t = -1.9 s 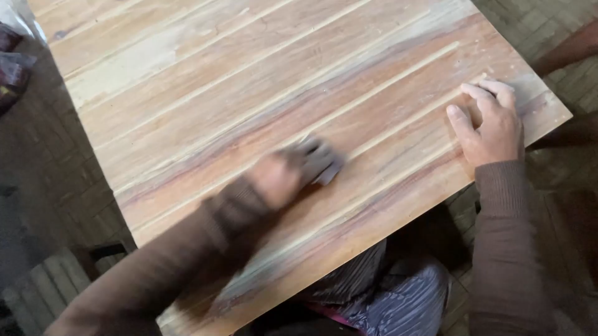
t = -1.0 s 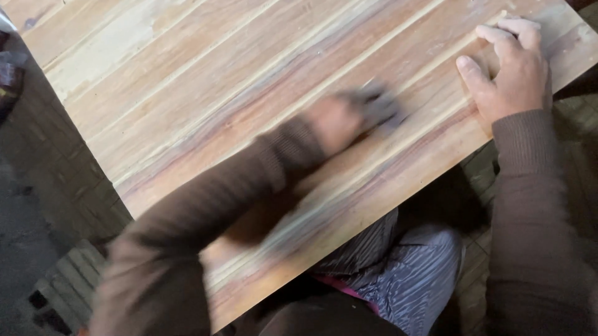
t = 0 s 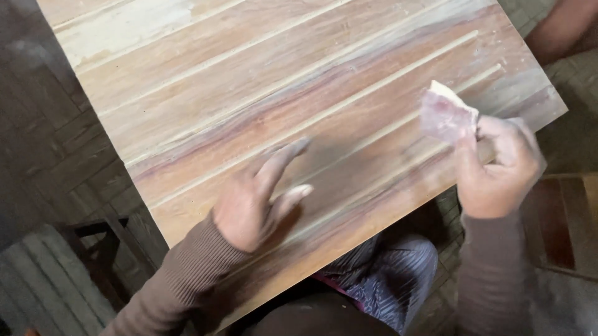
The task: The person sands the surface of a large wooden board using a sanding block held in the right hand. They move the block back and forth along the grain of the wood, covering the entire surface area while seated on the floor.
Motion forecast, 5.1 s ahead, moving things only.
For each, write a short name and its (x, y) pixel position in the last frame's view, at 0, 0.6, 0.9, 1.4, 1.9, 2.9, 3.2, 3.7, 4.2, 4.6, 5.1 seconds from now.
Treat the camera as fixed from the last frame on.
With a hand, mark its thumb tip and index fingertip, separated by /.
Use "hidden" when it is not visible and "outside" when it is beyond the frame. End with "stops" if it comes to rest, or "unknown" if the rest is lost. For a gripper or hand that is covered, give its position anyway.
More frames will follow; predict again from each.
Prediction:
folded purple-gray sandpaper: (447, 114) (338, 130) (412, 76) (457, 73) (354, 110) (428, 79) (365, 141) (351, 179) (496, 131) (464, 155) (413, 175)
left hand: (311, 190)/(303, 143) (255, 198)/(245, 153) (257, 206)/(242, 153) (256, 204)/(242, 155) (249, 201)/(237, 156) (249, 197)/(238, 155) stops
right hand: (468, 132)/(470, 134) (343, 144)/(340, 142) (412, 93)/(406, 66) (455, 92)/(439, 85) (364, 127)/(341, 119) (421, 90)/(411, 101) (358, 162)/(349, 155) (345, 203)/(348, 177) (485, 144)/(474, 138) (459, 168)/(442, 163) (399, 193)/(397, 177)

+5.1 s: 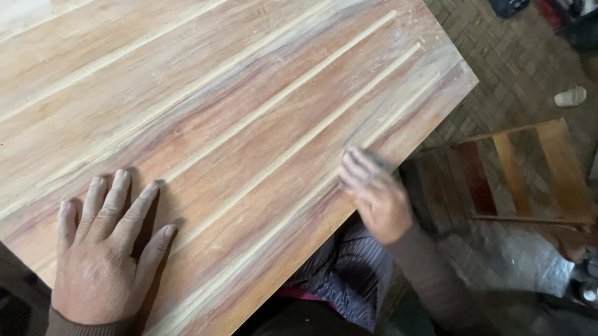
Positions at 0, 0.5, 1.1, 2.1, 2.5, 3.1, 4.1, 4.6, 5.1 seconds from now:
folded purple-gray sandpaper: (355, 166) (346, 113) (392, 89) (285, 132) (295, 65) (347, 19) (265, 51) (274, 28) (425, 17)
left hand: (170, 230)/(152, 186) (170, 230)/(144, 183) (169, 228)/(142, 180) (170, 225)/(145, 181) (167, 219)/(143, 178) (171, 228)/(142, 180) (167, 227)/(137, 179) (166, 224)/(141, 176) (165, 225)/(145, 179)
right hand: (345, 185)/(340, 171) (344, 129)/(330, 130) (386, 103)/(377, 106) (303, 143)/(270, 146) (295, 91)/(278, 70) (346, 45)/(333, 25) (276, 74)/(264, 86) (283, 54)/(258, 37) (421, 23)/(418, 18)

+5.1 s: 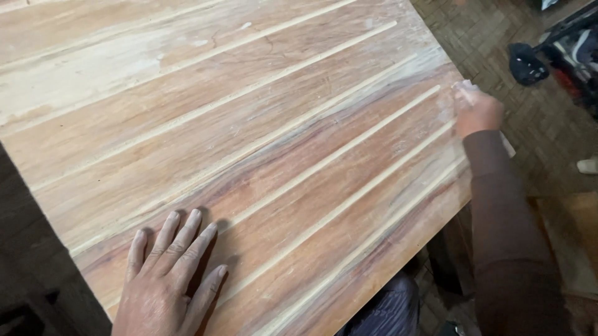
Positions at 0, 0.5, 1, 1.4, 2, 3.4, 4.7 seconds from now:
folded purple-gray sandpaper: (464, 91) (427, 119) (300, 173) (393, 95) (415, 93) (306, 68) (423, 26)
left hand: (222, 271)/(212, 225) (222, 273)/(210, 225) (229, 265)/(218, 219) (242, 267)/(224, 215) (244, 266)/(229, 212) (241, 265)/(226, 217) (243, 256)/(229, 209)
right hand: (460, 95)/(457, 90) (431, 140)/(414, 135) (308, 197)/(285, 188) (391, 109)/(383, 100) (412, 106)/(407, 94) (303, 82)/(292, 78) (416, 22)/(419, 40)

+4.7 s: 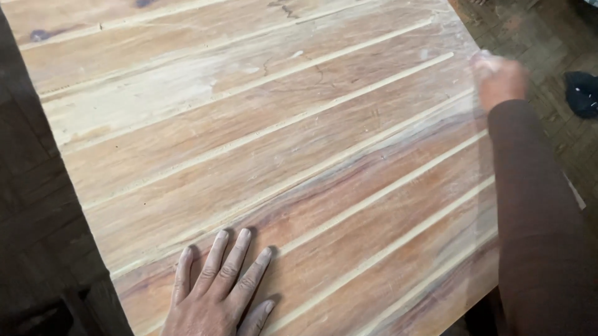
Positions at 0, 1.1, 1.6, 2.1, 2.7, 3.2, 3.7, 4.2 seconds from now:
folded purple-gray sandpaper: (482, 61) (458, 183) (353, 335) (323, 302) (261, 184) (222, 184) (343, 127) (166, 127)
left hand: (275, 298)/(268, 248) (270, 306)/(258, 250) outside/(322, 289) (330, 313)/(316, 294) (287, 202)/(292, 192) (247, 199)/(255, 177) (362, 152)/(372, 127) (175, 144)/(190, 113)
right hand: (475, 57)/(476, 74) (445, 200)/(436, 186) (370, 326)/(358, 322) (433, 322)/(412, 291) (449, 247)/(459, 220) (452, 253)/(465, 225) stops

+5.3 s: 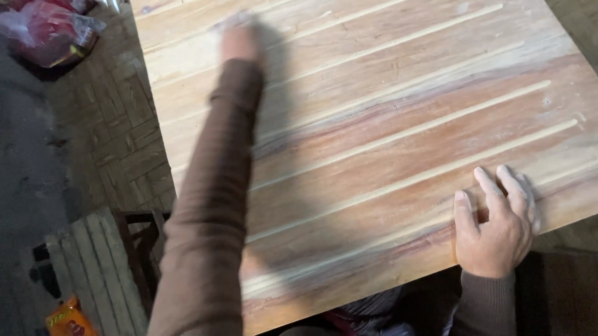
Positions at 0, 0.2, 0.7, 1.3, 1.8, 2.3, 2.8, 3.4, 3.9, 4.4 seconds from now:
folded purple-gray sandpaper: (235, 23) (371, 13) (190, 32) (424, 151) (254, 186) (195, 228) (351, 245) (540, 185) (508, 209) (402, 276)
left hand: (249, 29)/(252, 21) (387, 24)/(393, 9) (189, 55)/(209, 19) (446, 180)/(456, 163) (264, 216)/(275, 175) (203, 252)/(216, 203) (340, 296)/(333, 239) (262, 279)/(240, 236) (259, 277)/(241, 236) (257, 274)/(242, 236)
right hand: (462, 197)/(477, 173) (462, 194)/(479, 171) (460, 196)/(476, 171) (474, 203)/(479, 178) (476, 202)/(480, 175) (476, 201)/(481, 175) (336, 283)/(334, 249) (513, 215)/(521, 190) (479, 214)/(506, 194) (383, 295)/(382, 268)

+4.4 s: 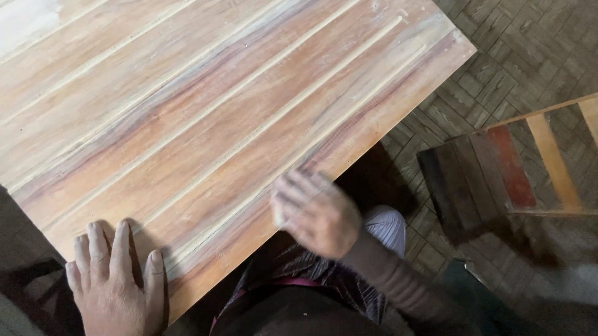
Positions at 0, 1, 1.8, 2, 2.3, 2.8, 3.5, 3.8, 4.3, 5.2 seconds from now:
folded purple-gray sandpaper: (293, 198) (413, 90) (372, 118) (242, 228) (393, 101) (286, 197) (223, 203) (372, 63) (217, 209) (392, 94)
right hand: (281, 221)/(274, 199) (411, 102)/(407, 78) (368, 134)/(367, 102) (230, 263)/(218, 228) (401, 107)/(386, 108) (282, 225)/(272, 202) (210, 234)/(197, 204) (375, 76)/(366, 52) (209, 245)/(190, 221) (402, 101)/(382, 85)

